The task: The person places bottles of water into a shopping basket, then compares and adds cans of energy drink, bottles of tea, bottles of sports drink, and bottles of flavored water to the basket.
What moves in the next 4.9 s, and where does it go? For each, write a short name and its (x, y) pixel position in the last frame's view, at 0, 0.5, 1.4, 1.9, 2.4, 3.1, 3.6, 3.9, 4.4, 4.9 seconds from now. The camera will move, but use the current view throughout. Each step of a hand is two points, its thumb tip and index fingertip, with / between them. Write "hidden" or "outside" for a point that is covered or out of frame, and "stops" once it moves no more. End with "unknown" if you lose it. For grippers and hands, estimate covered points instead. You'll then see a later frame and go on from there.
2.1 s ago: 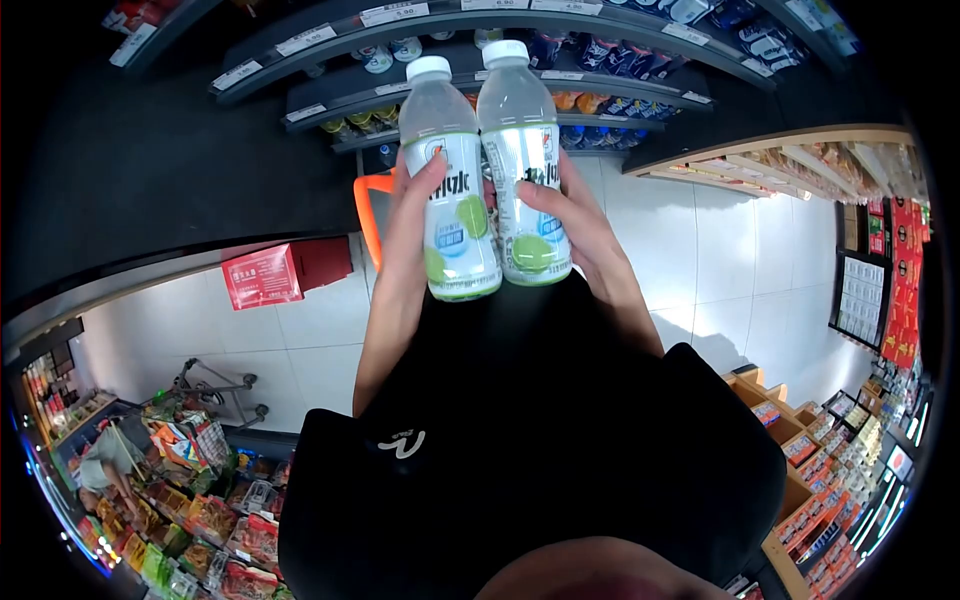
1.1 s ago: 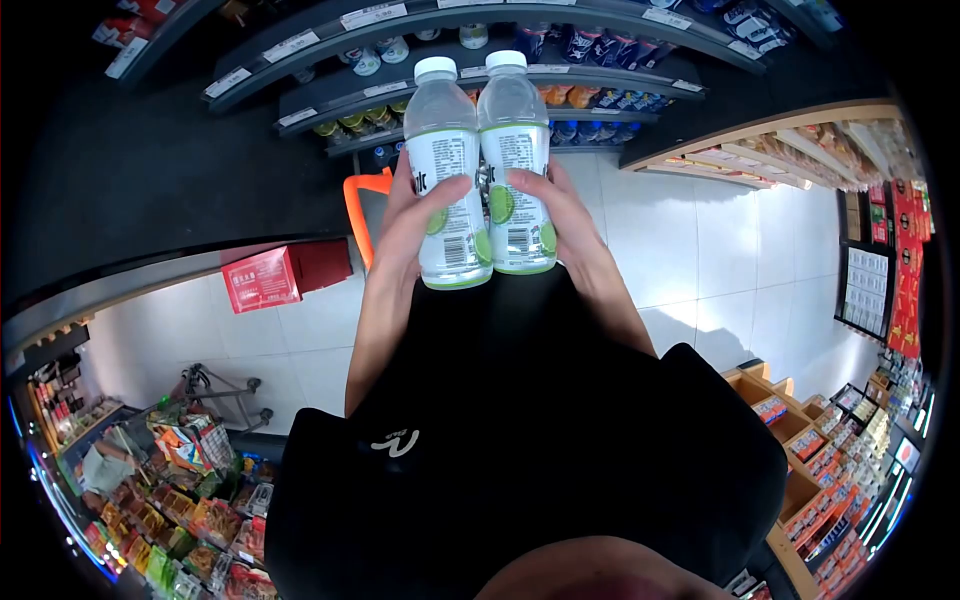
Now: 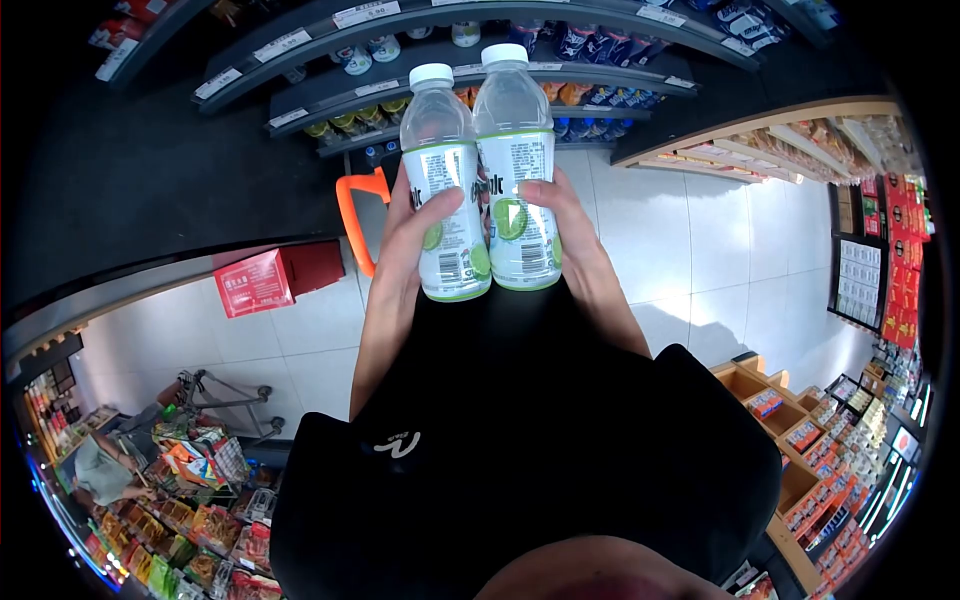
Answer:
clear bottle with white and lime label: (444, 186) (440, 196) (433, 185) (425, 177) (416, 177) (405, 177) (383, 173) (390, 171) (383, 160) (390, 150)
clear bottle with white and lime label: (518, 171) (520, 181) (509, 168) (499, 162) (485, 158) (471, 156) (471, 150) (473, 146) (473, 135) (466, 128)
left hand: (459, 194)/(436, 147) (457, 222)/(437, 159) (446, 208)/(425, 147) (440, 198)/(418, 135) (428, 196)/(409, 143) (365, 167)/(412, 152) (360, 165)/(412, 147) (362, 160)/(410, 153) (378, 161)/(411, 152) (385, 146)/(421, 141)
right hand: (520, 188)/(502, 155) (529, 204)/(501, 165) (510, 188)/(492, 150) (500, 175)/(484, 144) (486, 170)/(472, 143) (510, 120)/(459, 135) (496, 157)/(442, 145) (491, 142)/(444, 149) (480, 158)/(462, 134) (472, 158)/(453, 124)

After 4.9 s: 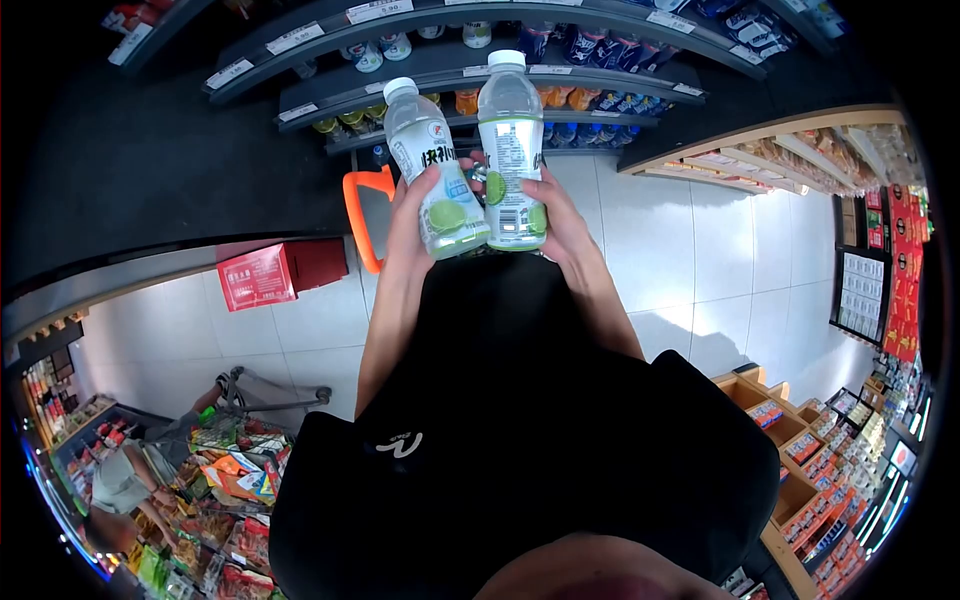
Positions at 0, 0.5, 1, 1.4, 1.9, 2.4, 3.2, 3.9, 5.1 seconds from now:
clear bottle with white and lime label: (434, 171) (443, 161) (456, 157) (454, 159) (449, 158) (443, 152) (446, 157) (475, 228) (451, 221)
clear bottle with white and lime label: (511, 154) (509, 157) (524, 153) (519, 150) (511, 149) (502, 141) (499, 144) (503, 217) (481, 220)
left hand: (430, 168)/(463, 163) (457, 176)/(453, 145) (487, 182)/(458, 135) (477, 173)/(451, 138) (474, 175)/(446, 137) (468, 166)/(435, 129) (465, 163)/(435, 133) (482, 216)/(470, 218) (408, 184)/(403, 177)
right hand: (520, 187)/(496, 147) (515, 195)/(507, 149) (522, 189)/(515, 149) (521, 184)/(510, 147) (511, 179)/(505, 146) (499, 169)/(497, 139) (497, 167)/(495, 144) (494, 220)/(493, 219) (530, 237)/(529, 236)

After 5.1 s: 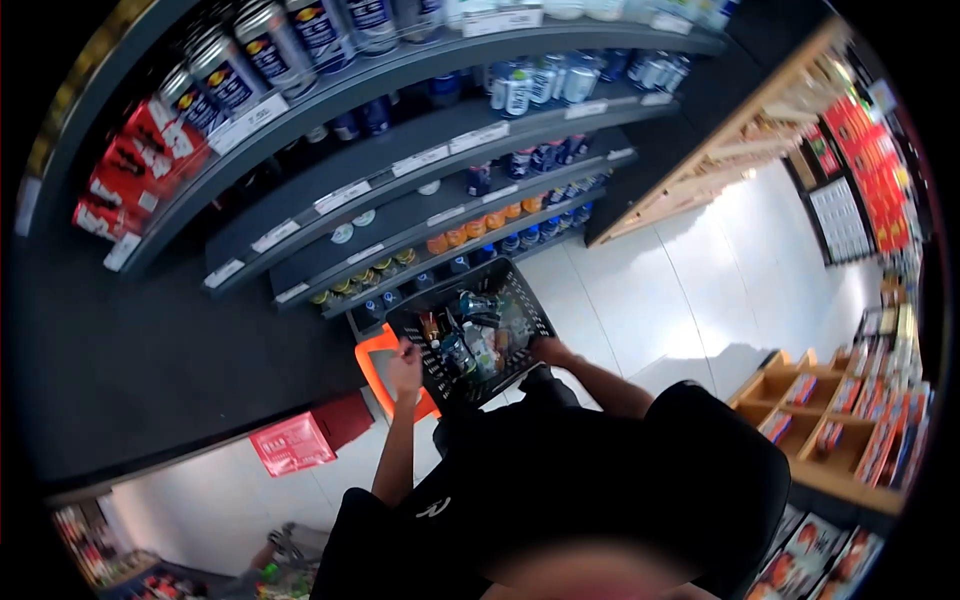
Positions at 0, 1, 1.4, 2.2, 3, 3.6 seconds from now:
blue sports drink bottle with red stripe: (478, 180) (492, 174) (504, 225) (513, 323) (499, 308) (498, 319)
blue sports drink bottle with red stripe: (519, 162) (526, 160) (534, 211) (551, 283) (541, 271) (536, 277)
left hand: (417, 348)/(409, 342) (505, 161)/(483, 155) (517, 239)/(489, 209) (503, 292)/(492, 282) (500, 301)/(488, 284) (499, 313)/(487, 296)
right hand: (533, 354)/(532, 353) (513, 156)/(534, 145) (545, 223)/(542, 197) (563, 286)/(537, 258) (558, 277)/(539, 257) (540, 295)/(525, 279)

